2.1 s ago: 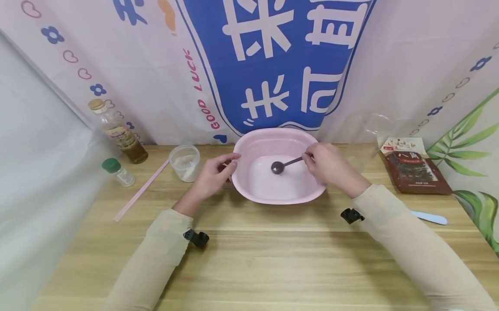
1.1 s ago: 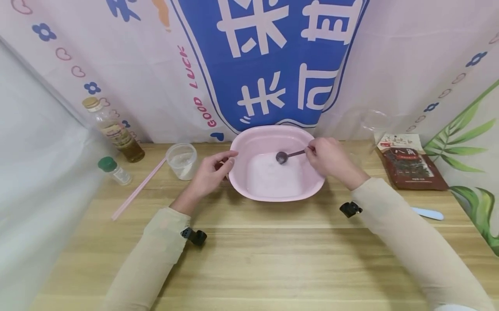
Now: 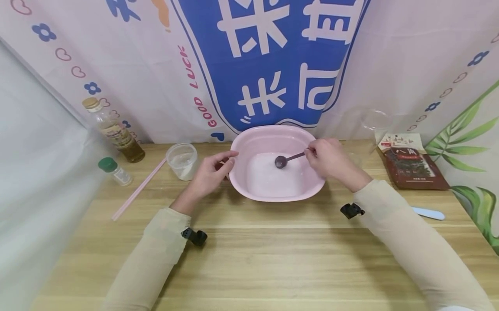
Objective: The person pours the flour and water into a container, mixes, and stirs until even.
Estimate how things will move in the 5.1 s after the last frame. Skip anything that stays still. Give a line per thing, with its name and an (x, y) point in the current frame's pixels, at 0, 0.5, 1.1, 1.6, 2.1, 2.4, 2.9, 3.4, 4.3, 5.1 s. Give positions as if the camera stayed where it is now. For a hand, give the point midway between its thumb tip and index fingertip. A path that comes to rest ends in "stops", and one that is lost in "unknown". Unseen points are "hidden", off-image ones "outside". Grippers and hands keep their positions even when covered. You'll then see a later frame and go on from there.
dark brown long-handled spoon: (291, 158) (275, 162) (293, 158) (296, 153) (304, 163) (305, 170) (310, 173) (307, 168) (277, 168) (284, 172)
right hand: (299, 154) (286, 158) (302, 154) (306, 152) (311, 155) (312, 160) (315, 160) (310, 158) (285, 160) (289, 160)

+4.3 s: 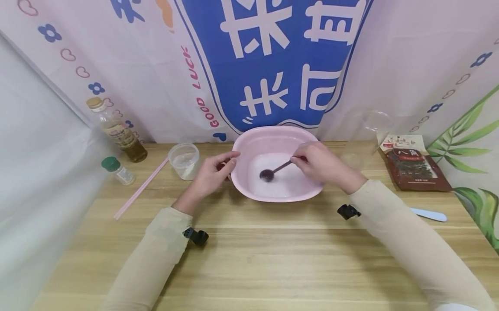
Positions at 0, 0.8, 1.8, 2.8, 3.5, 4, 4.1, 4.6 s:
dark brown long-handled spoon: (278, 168) (285, 172) (277, 167) (278, 158) (272, 168) (300, 151) (291, 152) (282, 175)
right hand: (287, 160) (291, 160) (284, 157) (286, 151) (280, 160) (299, 149) (290, 153) (290, 168)

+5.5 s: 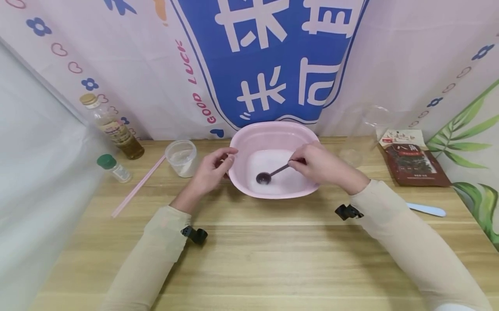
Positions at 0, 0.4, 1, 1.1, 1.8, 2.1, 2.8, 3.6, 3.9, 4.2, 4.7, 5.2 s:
dark brown long-handled spoon: (276, 172) (296, 151) (274, 165) (282, 158) (276, 164) (295, 160) (288, 162) (291, 156) (308, 158) (308, 171) (288, 159) (290, 167)
right hand: (282, 166) (300, 150) (284, 159) (290, 154) (285, 156) (301, 153) (296, 153) (299, 149) (313, 149) (310, 159) (296, 153) (299, 154)

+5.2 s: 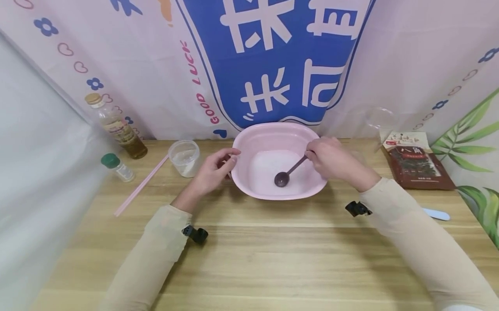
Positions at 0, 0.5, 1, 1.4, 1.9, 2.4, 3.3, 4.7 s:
dark brown long-handled spoon: (293, 168) (284, 163) (282, 157) (275, 162) (285, 156) (292, 149) (279, 163) (282, 167)
right hand: (302, 155) (295, 152) (291, 147) (283, 151) (289, 148) (296, 144) (287, 153) (290, 160)

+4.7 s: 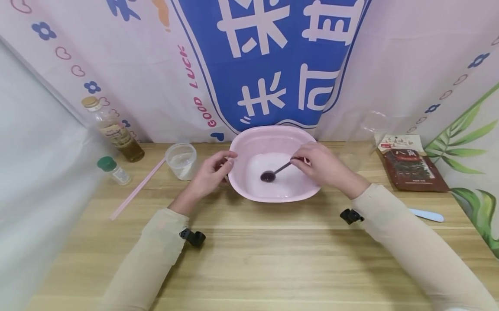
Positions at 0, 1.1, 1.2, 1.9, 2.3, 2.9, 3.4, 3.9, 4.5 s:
dark brown long-handled spoon: (279, 169) (302, 163) (302, 160) (301, 161) (272, 172) (275, 166) (282, 161) (280, 173) (287, 164)
right hand: (287, 162) (305, 163) (304, 161) (300, 160) (279, 164) (282, 158) (288, 154) (287, 160) (292, 154)

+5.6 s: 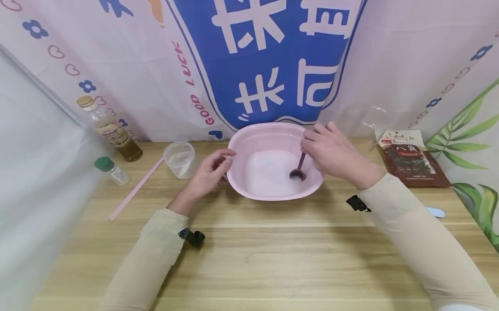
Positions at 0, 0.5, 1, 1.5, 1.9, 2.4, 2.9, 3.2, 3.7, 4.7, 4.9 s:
dark brown long-handled spoon: (300, 164) (298, 156) (288, 158) (292, 152) (276, 169) (261, 159) (263, 157) (269, 158) (263, 160) (286, 151) (287, 162)
right hand: (299, 151) (298, 145) (291, 146) (297, 141) (280, 154) (266, 148) (268, 146) (273, 146) (268, 148) (289, 144) (289, 150)

